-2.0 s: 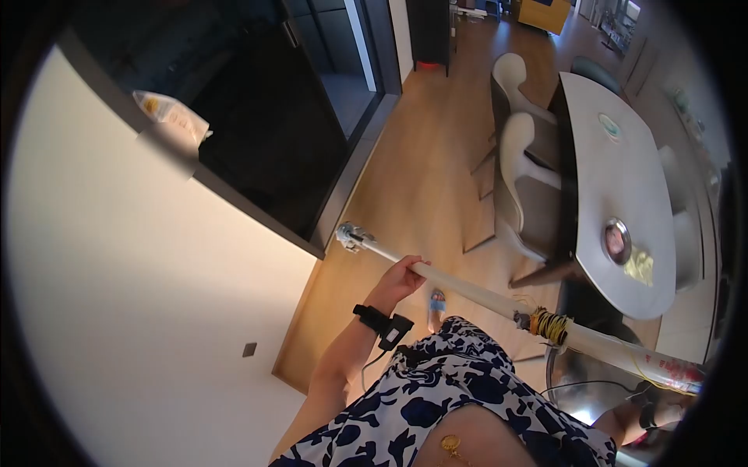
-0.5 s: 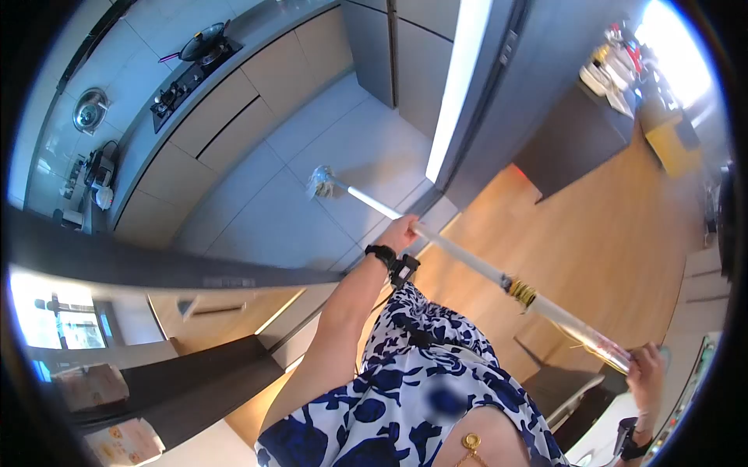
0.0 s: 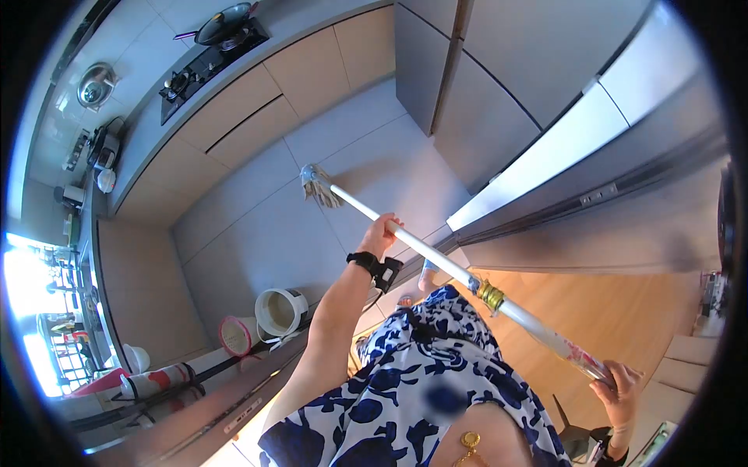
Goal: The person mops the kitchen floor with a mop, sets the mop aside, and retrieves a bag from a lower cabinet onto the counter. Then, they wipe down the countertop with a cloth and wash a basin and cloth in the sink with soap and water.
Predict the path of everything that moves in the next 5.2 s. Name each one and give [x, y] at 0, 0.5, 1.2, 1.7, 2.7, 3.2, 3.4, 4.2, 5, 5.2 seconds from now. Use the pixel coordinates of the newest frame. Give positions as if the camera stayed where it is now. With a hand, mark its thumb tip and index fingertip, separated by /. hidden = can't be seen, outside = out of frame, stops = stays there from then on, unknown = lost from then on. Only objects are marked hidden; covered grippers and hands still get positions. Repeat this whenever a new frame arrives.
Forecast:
white-handled string mop: [427, 251] [419, 184] [392, 145] [294, 119] [241, 184] [389, 214] [377, 227] [177, 272] [188, 195] [172, 171]
left hand: [393, 217]/[391, 220] [398, 163]/[398, 166] [415, 145]/[416, 152] [316, 117]/[318, 122] [265, 191]/[269, 196] [418, 210]/[426, 219] [412, 219]/[418, 230] [204, 262]/[209, 264] [220, 179]/[224, 183] [194, 162]/[196, 168]
right hand: [591, 386]/[607, 370] [619, 403]/[647, 361] [430, 234]/[464, 194] [233, 78]/[310, 27] [234, 176]/[244, 157] [394, 419]/[434, 376] [365, 454]/[417, 401] [156, 279]/[154, 265] [102, 216]/[113, 204] [111, 155]/[124, 146]

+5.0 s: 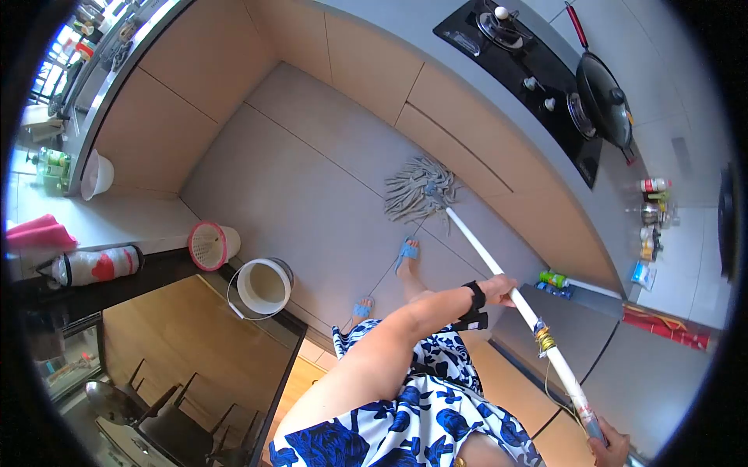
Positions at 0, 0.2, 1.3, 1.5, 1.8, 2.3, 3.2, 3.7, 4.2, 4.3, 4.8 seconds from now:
white-handled string mop: [522, 306] [519, 229] [332, 31] [317, 39] [251, 84] [249, 116] [307, 70] [220, 158] [390, 146] [441, 147] [468, 142]
left hand: [517, 280]/[515, 288] [506, 210]/[504, 223] [337, 41]/[339, 47] [323, 50]/[324, 57] [260, 95]/[264, 99] [260, 128]/[263, 132] [315, 78]/[319, 83] [235, 164]/[240, 168] [382, 148]/[389, 155] [424, 145]/[432, 153] [457, 135]/[460, 142]
right hand: [600, 439]/[601, 418] [637, 354]/[633, 337] [418, 16]/[413, 4] [415, 6]/outside [348, 22]/[327, 18] [353, 47]/[328, 43] outside [308, 93]/[280, 91] [584, 145]/[554, 116] [621, 169]/[600, 139] [621, 222]/[608, 187]

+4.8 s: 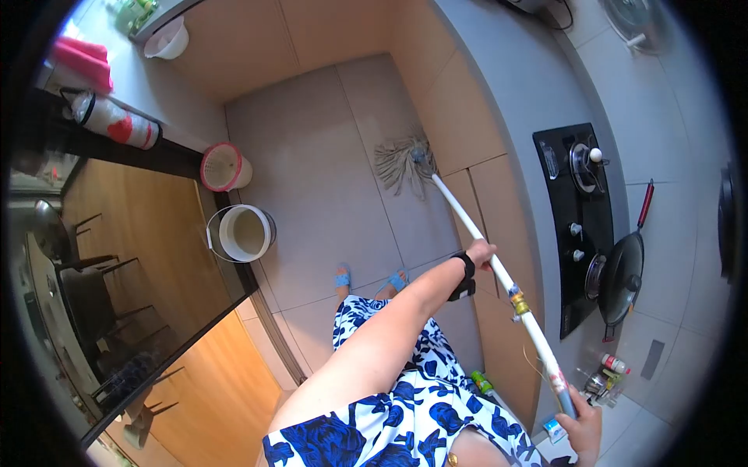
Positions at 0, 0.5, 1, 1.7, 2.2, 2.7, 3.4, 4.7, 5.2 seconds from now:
white-handled string mop: [500, 271] [393, 217] [405, 298] [498, 316] [486, 278] [431, 176] [444, 280] [456, 158] [445, 83]
left hand: [495, 249]/[492, 255] [392, 194]/[392, 201] [403, 273]/[405, 281] [496, 294]/[477, 286] [479, 259]/[462, 251] [426, 170]/[424, 176] [434, 259]/[433, 269] [455, 151]/[445, 151] [446, 86]/[440, 89]
right hand: [559, 420]/[571, 389] [487, 364]/[483, 329] [531, 434]/[531, 406] [527, 459]/[533, 438] [521, 425]/[528, 401] [516, 313]/[519, 277] [554, 402]/[558, 373] [515, 286]/[519, 270] [517, 148]/[520, 127]

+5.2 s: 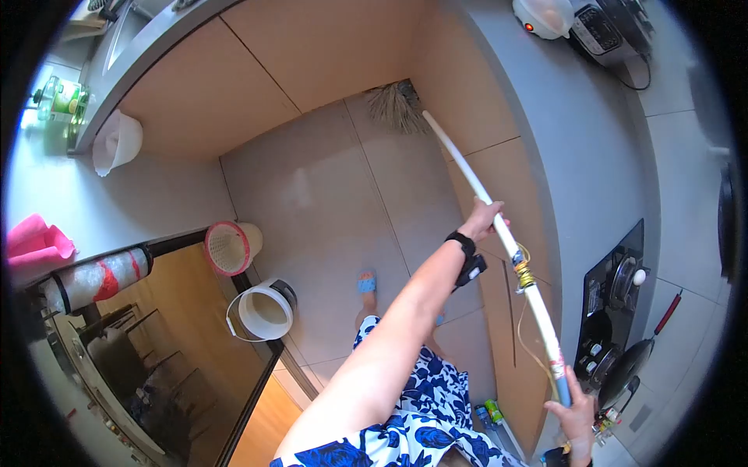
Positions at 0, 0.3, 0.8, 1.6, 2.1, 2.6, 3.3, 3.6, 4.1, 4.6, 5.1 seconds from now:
white-handled string mop: [505, 233] [503, 231] [386, 250] [338, 356] [423, 428] [420, 454] [393, 458] [392, 466] [415, 463] [445, 452] [479, 442]
left hand: [499, 205]/[490, 203] [495, 198]/[486, 195] [378, 211]/[373, 212] [335, 302]/[337, 299] [411, 380]/[413, 375] [409, 414]/[412, 411] [380, 421]/[383, 419] [374, 428]/[377, 424] [395, 422]/[401, 419] [435, 415]/[443, 413] [479, 403]/[482, 402]
right hand: [550, 409]/[569, 369] [581, 412]/[592, 363] [544, 427]/[549, 373] outside/[464, 464] outside outside outside outside outside outside outside

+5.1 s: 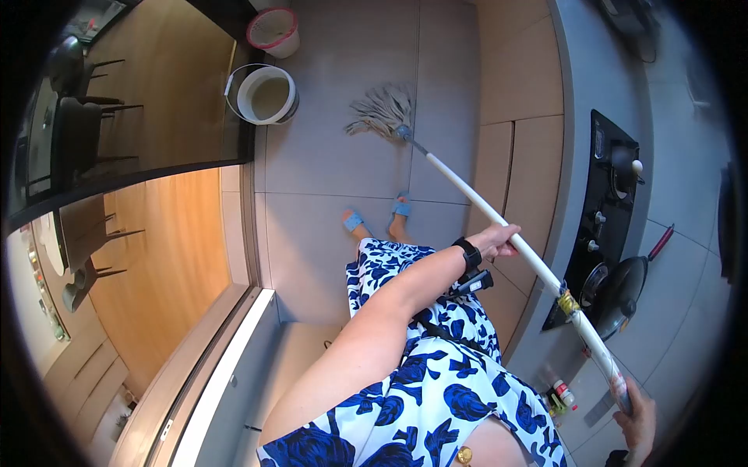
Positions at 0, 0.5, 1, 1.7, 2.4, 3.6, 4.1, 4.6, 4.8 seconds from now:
white-handled string mop: [529, 256] [497, 259] [440, 246] [337, 218] [267, 230] [151, 409] [55, 367] hidden hidden
left hand: [520, 227]/[518, 235] [482, 233]/[487, 244] [421, 217]/[425, 222] [321, 180]/[326, 183] [266, 171]/[278, 171] [151, 378]/[148, 377] unknown
right hand: [616, 418]/[627, 382] [650, 389]/[651, 351] [620, 347]/[612, 308] [684, 313]/[678, 243] outside/[255, 354] unknown

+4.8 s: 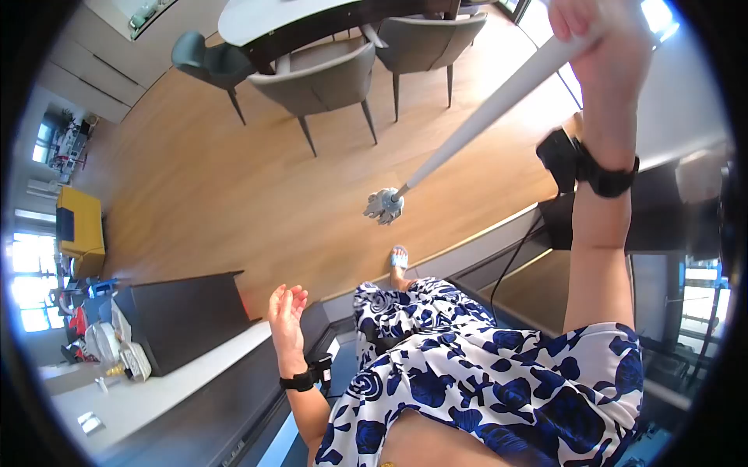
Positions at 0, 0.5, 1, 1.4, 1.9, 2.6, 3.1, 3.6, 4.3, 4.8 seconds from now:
white-handled string mop: [505, 99] [674, 192] [688, 158] [688, 125] [643, 30] outside [565, 0] outside outside outside
left hand: [286, 293]/[286, 285] [281, 293]/[275, 283] [399, 199]/[390, 190] [425, 136]/[414, 136] [450, 25]/[442, 29] [410, 18]/[402, 23] outside/[422, 1] outside outside outside

